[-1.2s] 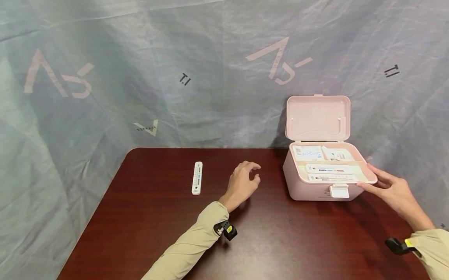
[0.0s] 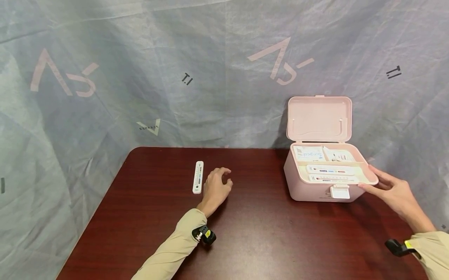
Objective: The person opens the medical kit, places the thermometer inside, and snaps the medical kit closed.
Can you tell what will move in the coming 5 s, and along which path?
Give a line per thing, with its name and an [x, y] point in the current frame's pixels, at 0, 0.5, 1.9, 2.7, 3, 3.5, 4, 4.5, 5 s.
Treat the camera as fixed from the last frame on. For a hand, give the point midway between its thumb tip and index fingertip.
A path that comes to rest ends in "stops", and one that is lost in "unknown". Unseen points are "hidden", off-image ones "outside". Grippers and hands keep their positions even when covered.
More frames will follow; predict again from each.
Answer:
white thermometer in a case: [198, 177] [198, 177] [199, 175] [201, 174] [202, 172] [210, 168] [217, 165] [223, 164] [229, 164]
left hand: [231, 176] [220, 179] [199, 182] [197, 182] [199, 180] [206, 177] [211, 175] [217, 174] [223, 174]

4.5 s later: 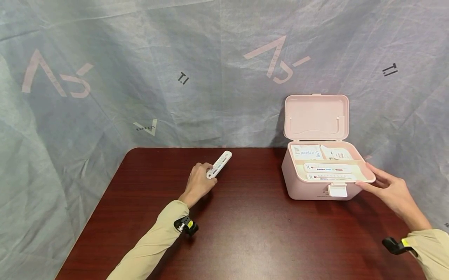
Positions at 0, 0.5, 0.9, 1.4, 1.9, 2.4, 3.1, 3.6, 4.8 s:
white thermometer in a case: [220, 164] [226, 164] [231, 163] [236, 163] [247, 162] [257, 162] [271, 164] [281, 165] [295, 166]
left hand: [214, 174] [221, 174] [224, 173] [230, 173] [239, 172] [248, 172] [261, 173] [272, 172] [284, 171]

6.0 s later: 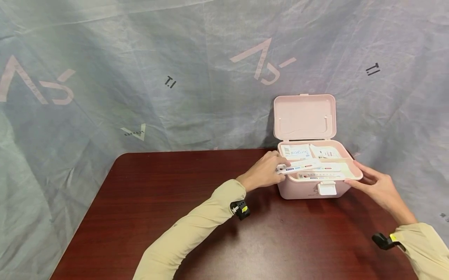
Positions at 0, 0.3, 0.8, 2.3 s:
white thermometer in a case: [299, 166] [303, 166] [310, 166] [321, 168]
left hand: [287, 171] [292, 171] [298, 171] [308, 171]

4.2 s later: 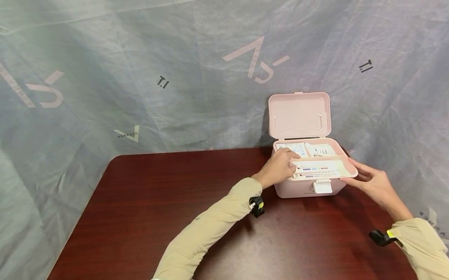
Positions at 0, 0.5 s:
left hand: [298, 161] [293, 152]

